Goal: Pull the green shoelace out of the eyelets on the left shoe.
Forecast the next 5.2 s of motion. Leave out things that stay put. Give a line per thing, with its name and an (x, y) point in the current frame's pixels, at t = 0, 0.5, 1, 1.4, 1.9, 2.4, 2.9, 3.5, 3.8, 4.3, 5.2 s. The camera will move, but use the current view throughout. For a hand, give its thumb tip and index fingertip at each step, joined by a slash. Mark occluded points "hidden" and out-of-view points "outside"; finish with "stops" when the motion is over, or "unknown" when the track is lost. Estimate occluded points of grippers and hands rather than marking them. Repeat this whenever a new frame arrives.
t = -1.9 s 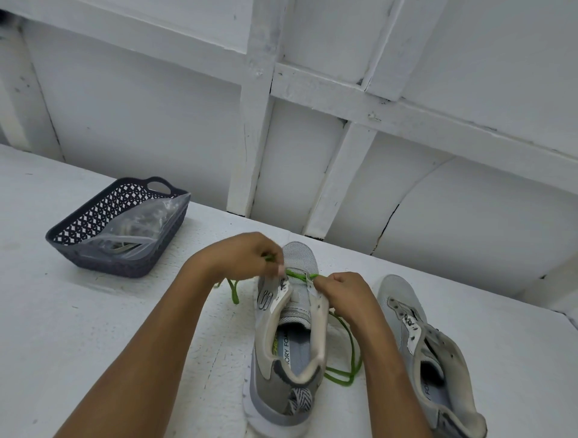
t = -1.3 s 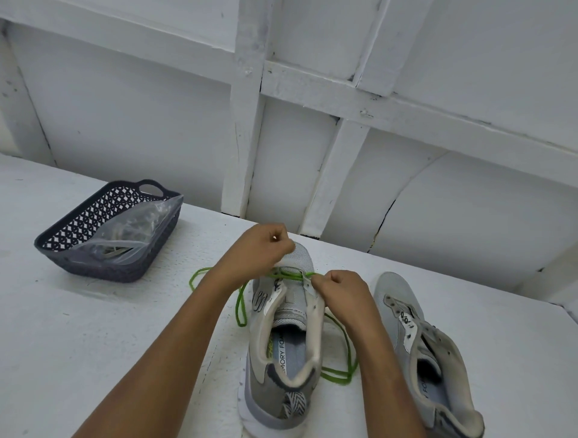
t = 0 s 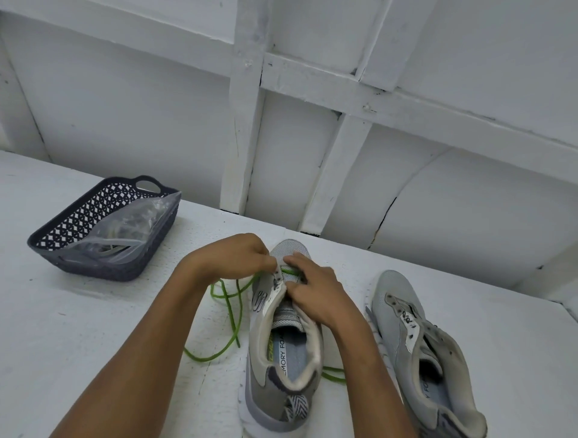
green shoelace: (231, 307) (228, 285) (229, 304) (237, 290) (234, 307) (236, 293) (234, 310) (223, 308) (230, 319) (220, 311) (225, 314)
left hand: (273, 264)/(254, 273) (259, 220)/(260, 228) (271, 263)/(264, 272) (264, 212)/(265, 226) (269, 264)/(261, 263) (277, 225)/(273, 234) (268, 267)/(267, 271) (268, 232)/(261, 237) (276, 265)/(273, 265) (271, 253)/(271, 259) (260, 263)/(261, 269)

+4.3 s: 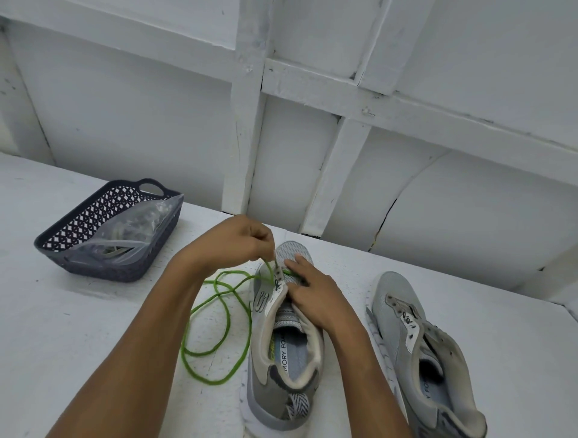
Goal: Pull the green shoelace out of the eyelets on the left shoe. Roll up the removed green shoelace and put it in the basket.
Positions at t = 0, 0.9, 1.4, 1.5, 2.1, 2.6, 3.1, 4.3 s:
green shoelace: (222, 312) (227, 315) (222, 311) (217, 309) (209, 309) (214, 312) (231, 319) (552, 379)
left hand: (272, 254)/(272, 261) (262, 264)/(263, 270) (253, 260)/(244, 273) (242, 253)/(233, 266) (240, 239)/(235, 245) (270, 221)/(270, 228) (322, 258)/(312, 275) (553, 337)/(547, 345)
right hand: (285, 280)/(283, 256) (285, 281)/(282, 255) (284, 279)/(282, 256) (284, 278)/(282, 256) (301, 266)/(299, 248) (295, 255)/(284, 267) (331, 239)/(336, 215) outside/(518, 363)

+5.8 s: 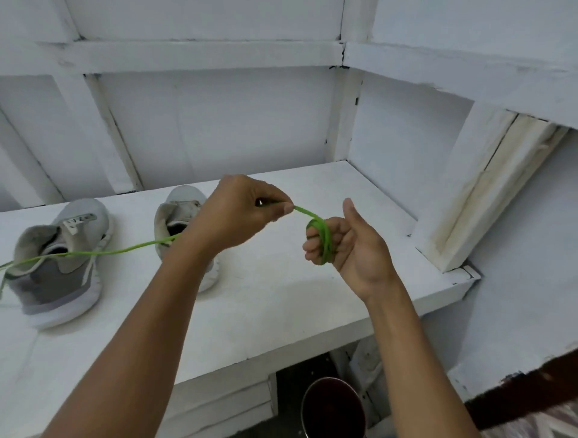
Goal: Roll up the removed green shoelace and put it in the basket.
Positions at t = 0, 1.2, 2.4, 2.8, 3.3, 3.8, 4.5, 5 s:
green shoelace: (321, 238) (340, 259) (331, 252) (322, 285) (346, 264) (380, 309) (414, 353) (392, 376)
left hand: (290, 204)/(292, 205) (331, 298)/(324, 307) (311, 283)/(319, 295) (315, 242)/(308, 249) (345, 297)/(331, 310) (380, 288)/(369, 291) (403, 333)/(403, 339) (384, 362)/(377, 360)
right hand: (344, 200)/(304, 233) (357, 238)/(331, 241) (365, 236)/(320, 232) (340, 246)/(307, 277) (360, 243)/(333, 256) (385, 273)/(364, 302) (424, 321)/(417, 340) (398, 348)/(389, 360)

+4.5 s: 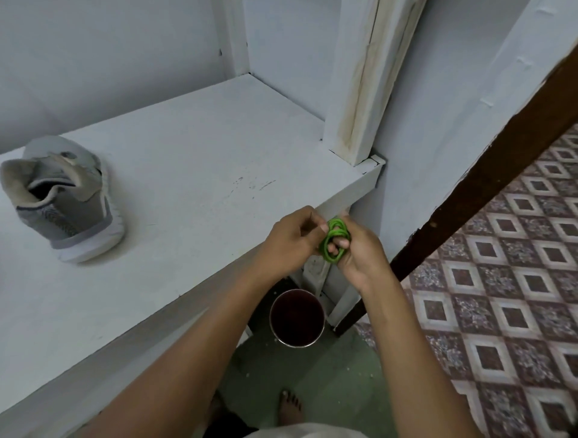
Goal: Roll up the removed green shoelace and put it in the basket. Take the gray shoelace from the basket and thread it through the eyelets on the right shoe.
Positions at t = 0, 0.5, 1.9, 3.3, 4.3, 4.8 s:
green shoelace: (335, 240) (324, 266) hidden hidden hidden hidden
left hand: (323, 226)/(323, 232) (315, 257)/(309, 258) (24, 190)/(54, 168) outside outside outside
right hand: (341, 212)/(335, 229) (326, 243)/(320, 255) (125, 155)/(103, 165) outside outside outside

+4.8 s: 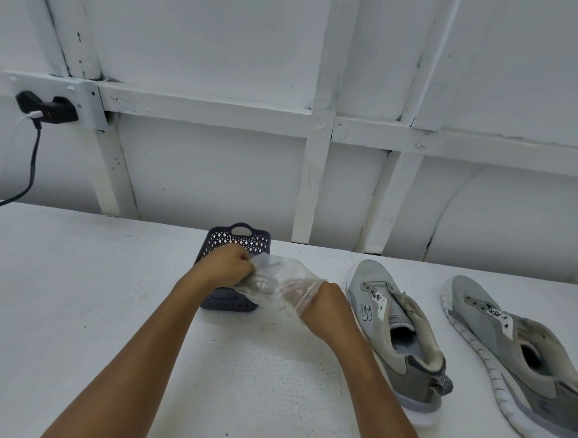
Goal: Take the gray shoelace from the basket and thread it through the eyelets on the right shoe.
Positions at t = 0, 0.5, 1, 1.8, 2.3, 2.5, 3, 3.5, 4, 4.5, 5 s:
gray shoelace: hidden hidden (297, 305) (297, 312) (324, 280) (330, 279) (353, 251) (416, 241) (459, 289) (452, 298) (468, 313)
clear plastic bag: (278, 280) (274, 251) (265, 249) (264, 263) (268, 264) (275, 262) (249, 257) stops
left hand: (246, 265)/(248, 274) (245, 234)/(242, 236) (239, 226)/(240, 227) (241, 239)/(246, 223) (274, 274)/(280, 242) (277, 277)/(284, 232) (329, 241)/(326, 244) (389, 200)/(390, 208) (463, 277)/(451, 251) (428, 264)/(419, 270) (487, 268)/(481, 275)
right hand: (283, 286)/(279, 292) (309, 257)/(307, 265) (287, 297)/(292, 311) (278, 313)/(301, 323) (327, 263)/(328, 283) (341, 261)/(341, 280) (371, 241)/(355, 257) (477, 265)/(464, 276) (482, 294)/(470, 269) (497, 277)/(492, 284) (508, 288)/(513, 288)

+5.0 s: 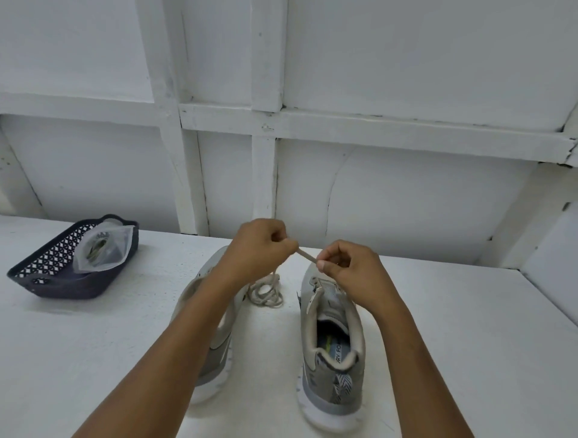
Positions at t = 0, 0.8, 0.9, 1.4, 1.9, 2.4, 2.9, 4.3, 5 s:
gray shoelace: (267, 289) (275, 309) (275, 308) (279, 327) (289, 335) (284, 335) (287, 334) (261, 293) (266, 295)
gray sneaker: (331, 345) (331, 345) (330, 343) (334, 372) (352, 426) (351, 423) (348, 423) (360, 429) (351, 414)
left hand: (290, 243)/(285, 251) (305, 248)/(304, 255) (300, 260)/(305, 259) (328, 307)/(317, 309) (332, 315)/(326, 316) (317, 323)/(322, 324) (307, 310)/(306, 320) (318, 321)/(326, 322) (351, 318)/(353, 322)
right hand: (317, 263)/(318, 262) (332, 264)/(343, 270) (332, 285)/(347, 291) (357, 310)/(356, 314) (356, 344)/(354, 341) (336, 336)/(337, 333) (334, 335)/(334, 333) (334, 341)/(329, 338) (358, 330)/(365, 334)

